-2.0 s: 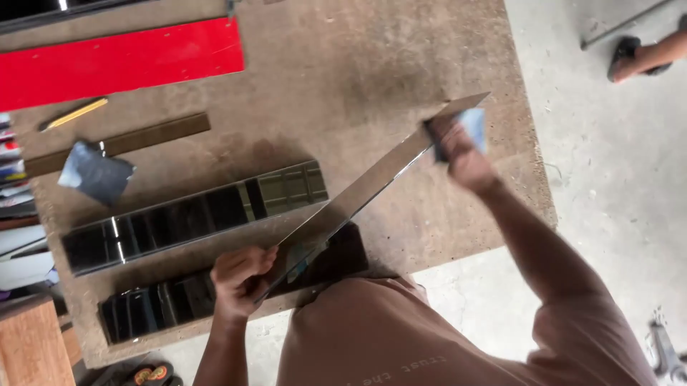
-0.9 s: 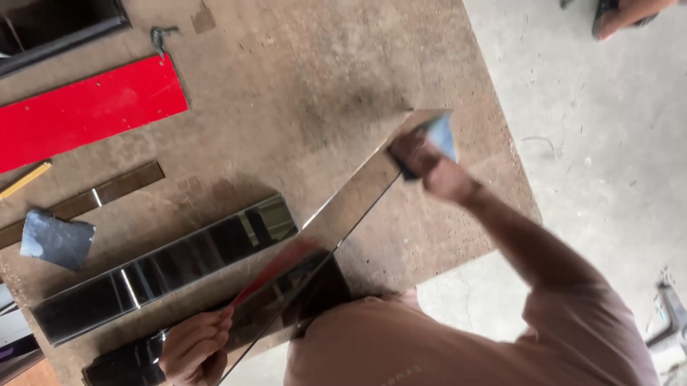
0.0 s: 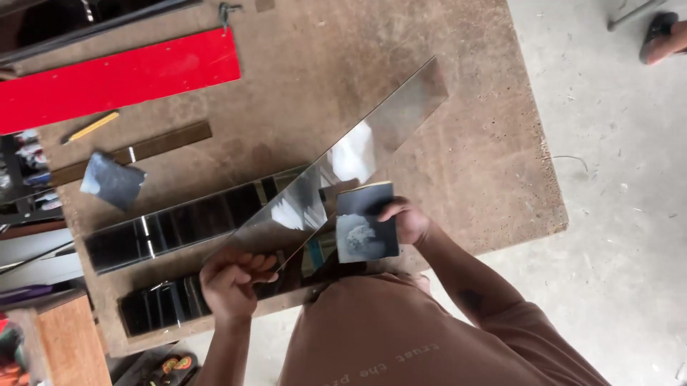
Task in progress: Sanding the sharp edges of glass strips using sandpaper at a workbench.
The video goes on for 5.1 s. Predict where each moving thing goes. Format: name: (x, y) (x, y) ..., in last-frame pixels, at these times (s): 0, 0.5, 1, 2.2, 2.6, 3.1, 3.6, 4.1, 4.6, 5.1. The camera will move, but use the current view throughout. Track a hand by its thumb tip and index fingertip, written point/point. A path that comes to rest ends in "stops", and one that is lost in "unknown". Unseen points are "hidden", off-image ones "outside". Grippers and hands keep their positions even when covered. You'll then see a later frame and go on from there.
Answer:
tinted glass strip: (335, 177) (339, 197) (328, 205) (296, 172) (299, 170) (292, 188) (293, 191) (296, 189) (301, 209) (308, 222)
folded sandpaper sheet: (367, 223) (342, 238) (350, 228) (241, 219) (244, 225) (244, 270) (248, 219) (252, 225) (286, 280) (278, 321)
left hand: (247, 281)/(248, 266) (247, 282)/(269, 269) (256, 293)/(274, 264) (244, 243)/(247, 261) (244, 245)/(250, 252) (249, 254)/(247, 267) (252, 253)/(259, 253) (257, 255)/(266, 234) (277, 268)/(228, 218) (277, 274)/(221, 223)
right hand: (389, 218)/(368, 213) (355, 236)/(340, 224) (355, 229)/(344, 218) (247, 244)/(197, 235) (261, 233)/(213, 224) (257, 275)/(190, 292) (271, 233)/(200, 255) (285, 230)/(210, 245) (327, 280)/(248, 288) (289, 318)/(235, 314)

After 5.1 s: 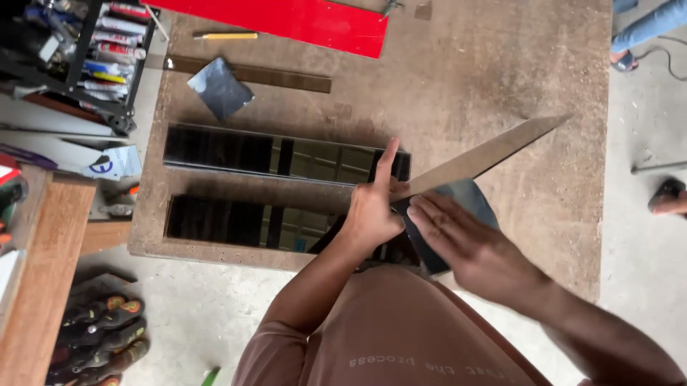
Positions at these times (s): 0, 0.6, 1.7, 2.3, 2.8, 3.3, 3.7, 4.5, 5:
tinted glass strip: (474, 163) (484, 150) (467, 154) (452, 155) (444, 164) (445, 162) (431, 162) (408, 165) (400, 161)
folded sandpaper sheet: (447, 223) (508, 154) (561, 116) (546, 120) (571, 104) (561, 94) (563, 82) (576, 82) (538, 90)
left hand: (400, 205)/(393, 133) (393, 193)/(389, 134) (381, 216)/(376, 204) (374, 208)/(369, 193) (363, 220)/(361, 206) (369, 214)/(367, 201) (353, 218)/(354, 209) (328, 222)/(327, 227) (321, 219)/(322, 225)
right hand: (450, 227)/(410, 202) (497, 177)/(476, 150) (535, 136)/(527, 114) (541, 129)/(538, 106) (577, 112)/(571, 84) (571, 105)/(574, 73) (574, 108)/(565, 72) (575, 97)/(575, 69) (534, 101)/(531, 88)

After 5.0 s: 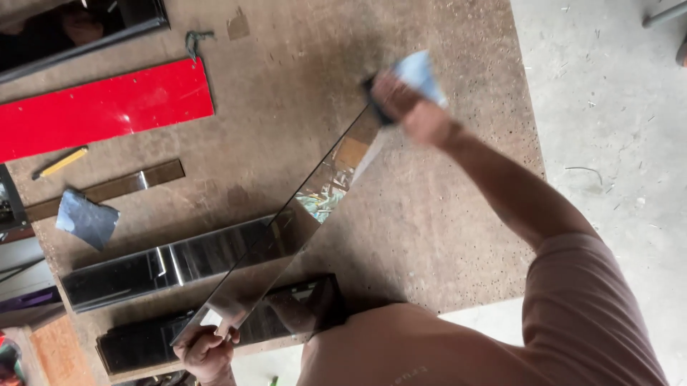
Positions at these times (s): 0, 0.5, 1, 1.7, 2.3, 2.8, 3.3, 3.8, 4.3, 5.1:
tinted glass strip: (301, 214) (304, 223) (300, 227) (280, 273) (306, 258) (336, 252) (333, 264) (311, 276) (303, 254) (288, 203)
folded sandpaper sheet: (405, 88) (349, 154) (277, 255) (260, 296) (443, 100) (446, 127) (438, 158) (338, 262) (446, 118) (445, 159)
left hand: (224, 330)/(221, 345) (228, 348)/(229, 330) (237, 326)/(236, 320) (224, 341)/(225, 349) (228, 362)/(224, 359) (248, 384)/(245, 366) (244, 382)/(246, 378) (223, 374)/(234, 376) (208, 354)/(209, 342) (183, 320)/(181, 302)
right hand: (408, 98)/(391, 92) (324, 203)/(299, 181) (237, 312)/(203, 300) (242, 334)/(189, 332) (446, 126)/(426, 95) (444, 146)/(435, 140) (425, 196)/(394, 186) (340, 289)/(309, 281) (442, 140)/(423, 121) (417, 74)/(417, 69)

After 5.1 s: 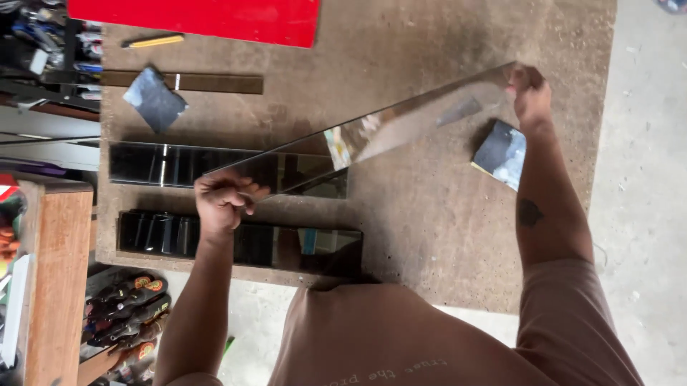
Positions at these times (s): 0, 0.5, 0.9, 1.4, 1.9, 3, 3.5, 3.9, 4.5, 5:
tinted glass strip: (365, 137) (321, 144) (244, 167) (224, 163) (212, 168) (234, 171) (213, 172) (226, 170) stops
left hand: (241, 201)/(246, 184) (160, 179)/(165, 169) (106, 140)/(118, 151) (101, 135)/(103, 136) (148, 175)/(143, 140) (120, 145)/(116, 135) (121, 160)/(109, 123) (135, 187)/(159, 156) (137, 187)/(160, 156) (116, 210)/(101, 197)
right hand: (518, 67)/(515, 65) (481, 100)/(481, 101) (391, 156)/(391, 167) (358, 151)/(358, 167) (287, 196)/(289, 145) (337, 157)/(350, 173) (287, 176)/(317, 147) (314, 202)/(288, 149) (312, 199)/(285, 148) (333, 252)/(375, 235)

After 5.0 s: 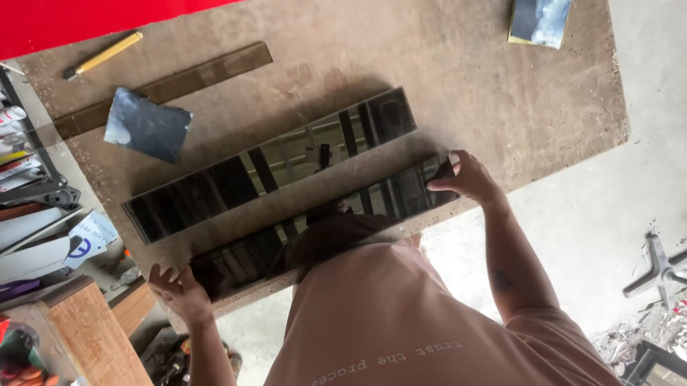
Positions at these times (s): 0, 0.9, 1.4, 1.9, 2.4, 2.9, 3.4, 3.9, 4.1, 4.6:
tinted glass strip: (322, 227) (351, 231) (348, 234) (374, 213) (409, 137) (423, 81) (442, 83) (493, 90) (473, 112) (461, 112)
folded sandpaper sheet: (539, 21) (539, 21) (539, 21) (539, 21) (539, 21) (539, 21) (541, 29) (405, 126) stops
left hand: (184, 267)/(157, 262) (209, 304)/(185, 305) (206, 292)/(188, 283) (194, 281)/(219, 266) (257, 221)/(282, 210) (316, 189)/(325, 175) (332, 196)/(343, 178) (369, 189)/(371, 177) (357, 183)/(358, 183) (359, 184)/(356, 176)
right hand: (435, 184)/(457, 152) (494, 152)/(486, 184) (497, 155)/(489, 181) (537, 112)/(526, 141) (536, 23)/(526, 50) outside (553, 21)/(563, 1) (450, 146)/(419, 121) (420, 167)/(375, 144) (412, 174)/(361, 154)

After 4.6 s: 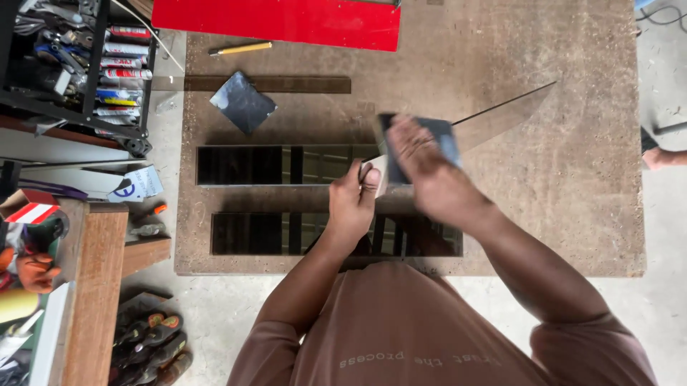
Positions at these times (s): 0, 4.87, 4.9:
tinted glass strip: (462, 137) (509, 159) (514, 158)
folded sandpaper sheet: (419, 149) (524, 162) (524, 165)
left hand: (371, 174)/(371, 170) (436, 220)/(427, 207) (439, 218)/(430, 201)
right hand: (413, 177)/(380, 139) (532, 175)/(513, 149) (535, 175)/(511, 149)

